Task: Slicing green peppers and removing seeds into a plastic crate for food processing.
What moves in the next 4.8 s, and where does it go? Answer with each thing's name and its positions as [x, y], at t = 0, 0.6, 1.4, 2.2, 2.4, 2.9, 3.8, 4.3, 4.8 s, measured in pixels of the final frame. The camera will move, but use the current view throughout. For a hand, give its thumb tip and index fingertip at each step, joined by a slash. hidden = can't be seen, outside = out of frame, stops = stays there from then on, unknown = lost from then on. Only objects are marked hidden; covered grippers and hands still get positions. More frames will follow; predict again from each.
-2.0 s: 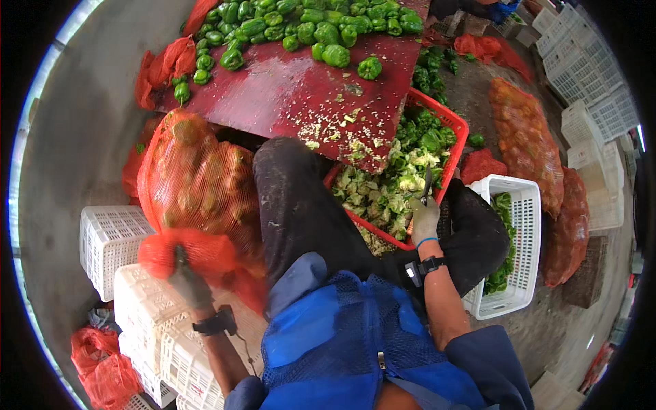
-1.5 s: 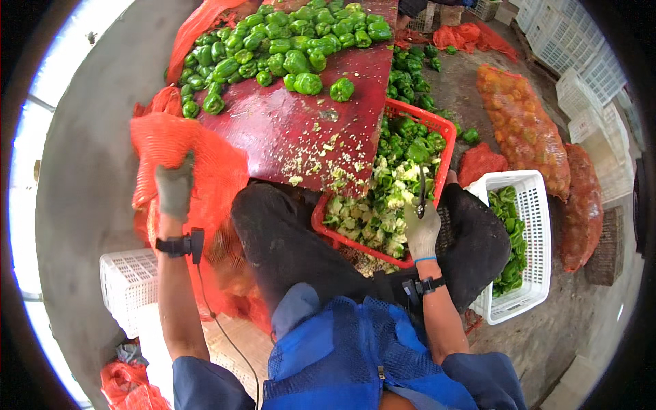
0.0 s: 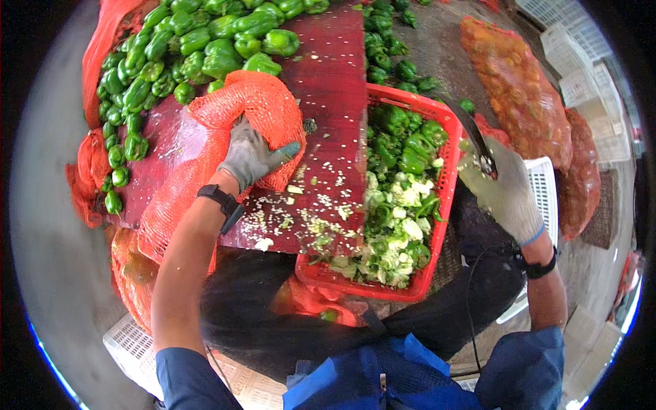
curved knife: [479, 147] [507, 239] [491, 257] [460, 277] [474, 213] [404, 225] [402, 230] [379, 227] [461, 224]
empty orange mesh bag: [238, 128] [333, 156] [248, 174] [418, 187] [392, 198] [351, 230] [345, 245] [302, 237] [152, 168]
left hand: [296, 151]/[282, 113] [371, 192]/[383, 171] [269, 203]/[242, 181] [409, 229]/[426, 210] [425, 265]/[420, 232] [372, 286]/[375, 255] [356, 279]/[358, 266] [295, 254]/[281, 226] [162, 178]/[151, 161]
right hand: [468, 167]/[473, 159] [489, 263]/[486, 248] [472, 279]/[471, 265] [473, 239]/[457, 230] [448, 230]/[443, 207] [392, 268]/[389, 249] [383, 265]/[384, 249] [365, 273]/[359, 243] [442, 248]/[443, 238]

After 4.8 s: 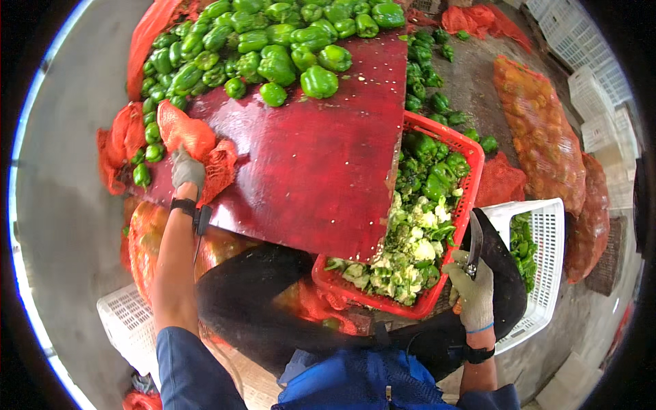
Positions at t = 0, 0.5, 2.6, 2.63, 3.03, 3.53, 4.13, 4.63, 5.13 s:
curved knife: [475, 249] [472, 245] [468, 240] [468, 240] [453, 241] [473, 223] [379, 33] [342, 38] [329, 31]
empty orange mesh bag: [197, 147] [358, 129] [216, 282] [192, 290] [216, 347] [243, 348] hidden hidden hidden
small green pepper: [235, 88] [235, 88] [235, 88] [235, 88] [235, 88] [235, 88] [235, 88] [262, 99] [262, 132]
large green pepper: hidden hidden hidden hidden hidden [323, 37] [323, 37] [310, 54] [323, 66]
lobed green pepper: hidden hidden hidden hidden hidden hidden [336, 28] [317, 36] [322, 45]
left hand: [203, 159]/[195, 141] [344, 154]/[358, 129] [192, 291]/[167, 272] [171, 295]/[145, 276] [209, 360]/[189, 334] [198, 227]/[189, 206] [220, 84]/[218, 79] [267, 89]/[255, 71] [186, 93]/[178, 88]
right hand: [455, 268]/[456, 260] [453, 260]/[454, 254] [452, 253]/[448, 257] [452, 254]/[448, 258] [442, 261]/[442, 250] [469, 257]/[474, 237] [393, 46]/[398, 40] [355, 49]/[357, 44] [344, 37]/[344, 32]

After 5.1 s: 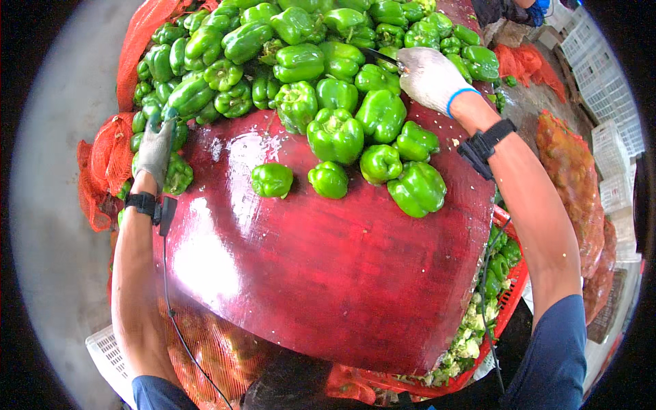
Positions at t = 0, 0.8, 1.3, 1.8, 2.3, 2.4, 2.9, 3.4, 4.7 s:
curved knife: [387, 59] [374, 72] [359, 82] [351, 117] [373, 146] [373, 147] [404, 191] [466, 164] [533, 323]
blocky green pepper: [417, 189] [417, 189] [422, 194] [433, 220] [456, 252] [456, 257] [469, 296] [476, 300] [476, 300]
green pepper: [415, 141] [415, 141] [416, 145] [422, 176] [445, 212] [445, 216] [460, 263] [470, 262] [470, 262]
large lobed green pepper: [335, 135] [326, 154] [321, 192] [315, 254] [339, 291] [338, 293] [338, 319] [342, 325] [342, 325]
small green pepper: [328, 179] [316, 193] [341, 235] [345, 289] [386, 342] [387, 347] [389, 364] stops
green pepper: [380, 164] [373, 180] [379, 214] [383, 268] [396, 310] [395, 312] [391, 346] stops
small green pepper: [272, 180] [281, 181] [283, 205] [283, 224] [293, 254] [293, 256] [303, 280] [311, 297] [311, 297]
large green pepper: [380, 115] [370, 134] [374, 162] [381, 213] [405, 259] [404, 264] [417, 308] [420, 315] [420, 315]
green pepper: [336, 94] [315, 116] [310, 139] [328, 196] [360, 238] [361, 241] [381, 282] [386, 291] [386, 291]
wrinkled green pepper: [296, 106] [272, 123] [263, 134] [283, 178] [316, 217] [315, 221] [340, 262] [349, 271] [349, 271]
green pepper: [299, 63] [277, 81] [265, 89] [270, 112] [300, 142] [301, 146] [328, 182] [334, 179] [334, 179]
large glossy green pepper: [341, 59] [324, 82] [322, 94] [320, 135] [355, 169] [356, 173] [386, 215] [395, 227] [395, 227]
lobed green pepper: [377, 80] [362, 100] [367, 113] [374, 159] [408, 204] [409, 209] [433, 261] [440, 270] [440, 270]
small dark green pepper: [265, 89] [253, 154] [256, 177] [253, 217] [267, 257] [267, 261] [277, 291] [272, 305] [272, 305]
long green pepper: [191, 94] [211, 121] [227, 146] [239, 150] [272, 178] [272, 182] [299, 221] [303, 250] [303, 250]
green pepper: [177, 174] [200, 176] [202, 184] [217, 217] [203, 225] [201, 226] [215, 230] [279, 213] [279, 213]
left hand: [171, 118]/[162, 108] [204, 116]/[207, 97] [229, 117]/[225, 92] [254, 154]/[243, 119] [279, 179]/[267, 137] [279, 183]/[265, 142] [302, 221]/[286, 175] [311, 127]/[306, 88] [513, 307]/[537, 244]
right hand: [408, 74]/[405, 66] [389, 84]/[378, 74] [364, 100]/[360, 90] [363, 138]/[360, 122] [387, 163]/[375, 144] [388, 166]/[376, 146] [416, 204]/[412, 190] [466, 198]/[468, 192] [513, 338]/[514, 333]

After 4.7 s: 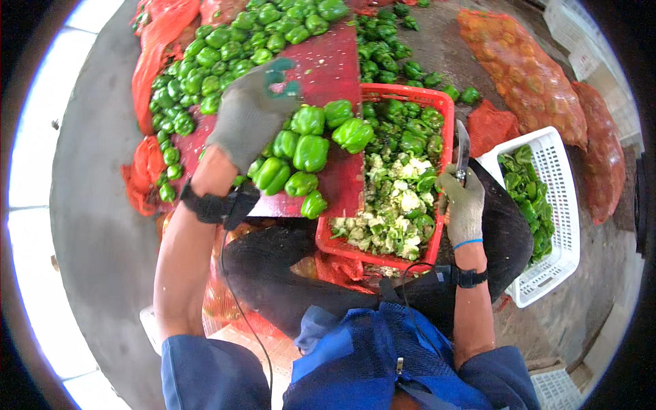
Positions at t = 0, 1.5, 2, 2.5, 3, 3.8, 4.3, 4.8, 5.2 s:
curved knife: [462, 157] [348, 189] [369, 193] [401, 212] [381, 237] [400, 199] [396, 200] [385, 224] [379, 239]
large green pepper for slicing: [210, 105] [209, 168] [342, 216] [368, 234] [372, 226] [369, 230] [369, 226] [363, 223] [363, 235]
left hand: [294, 98]/[290, 69] [211, 176]/[199, 161] [348, 244]/[324, 202] [385, 263]/[365, 220] [385, 247]/[377, 223] [370, 250]/[370, 230] [385, 244]/[358, 211] [365, 236]/[359, 216] [367, 239]/[356, 220]
right hand: [444, 176]/[446, 172] [347, 218]/[356, 209] [348, 241]/[359, 212] [388, 250]/[387, 236] [400, 255]/[405, 239] [426, 210]/[424, 204] [382, 233]/[386, 236] [373, 234]/[382, 214] [375, 245]/[377, 222]

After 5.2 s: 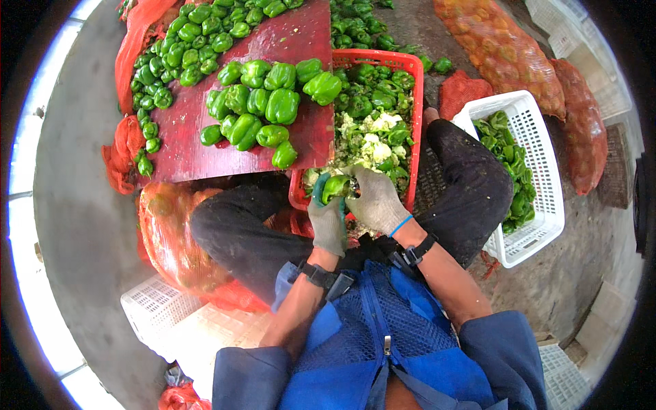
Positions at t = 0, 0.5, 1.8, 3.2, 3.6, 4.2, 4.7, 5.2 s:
curved knife: [353, 189] [333, 155] hidden [308, 117] [315, 142] [370, 146] [370, 186] [379, 155]
large green pepper for slicing: [336, 188] [325, 175] [313, 151] [297, 175] [309, 174] [318, 176] [338, 179] [335, 180]
left hand: [340, 192]/[329, 173] [324, 180]/[314, 165] [308, 163]/[301, 154] [296, 174]/[295, 157] [319, 180]/[308, 156] [314, 179]/[309, 160] [332, 182]/[322, 154] [332, 180]/[337, 161]
right hand: [349, 195]/[349, 171] [337, 184]/[340, 161] [336, 165]/[337, 163] [319, 142]/[329, 134] [330, 167]/[336, 155] [371, 165]/[381, 165] [364, 192]/[365, 176] [378, 162]/[384, 162]

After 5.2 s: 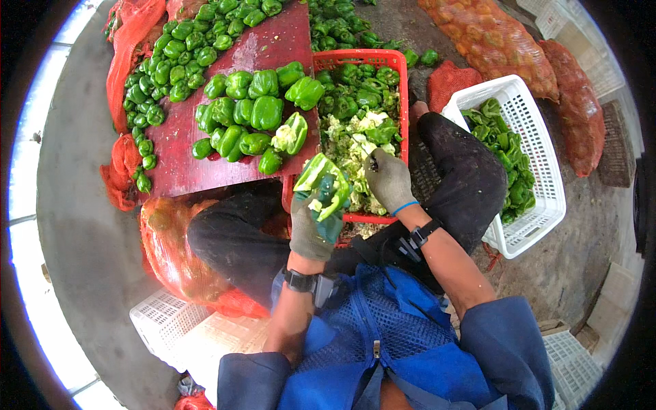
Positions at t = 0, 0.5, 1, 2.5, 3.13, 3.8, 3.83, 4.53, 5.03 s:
curved knife: [367, 156] [364, 151] [360, 147] [358, 174] [404, 122] [355, 144] [358, 140] [376, 129] [377, 131]
large green pepper for slicing: [322, 186] [415, 113] hidden hidden hidden hidden hidden hidden hidden
green pepper half with core: [290, 134] [290, 134] [298, 130] [338, 163] [371, 142] [338, 170] [340, 167] [324, 154] hidden
left hand: [319, 186]/[323, 167] [407, 135]/[403, 118] [296, 148]/[282, 120] [329, 165]/[337, 156] [350, 183]/[333, 152] [339, 185]/[340, 168] [339, 185]/[339, 169] [313, 173]/[315, 153] [292, 152]/[286, 127]
right hand: [366, 164]/[373, 163] [365, 166]/[359, 166] [358, 163]/[363, 166] [350, 174]/[353, 163] [384, 142]/[383, 142] [354, 168]/[359, 158] [352, 168]/[359, 158] [361, 154]/[364, 165] [365, 155]/[368, 161]

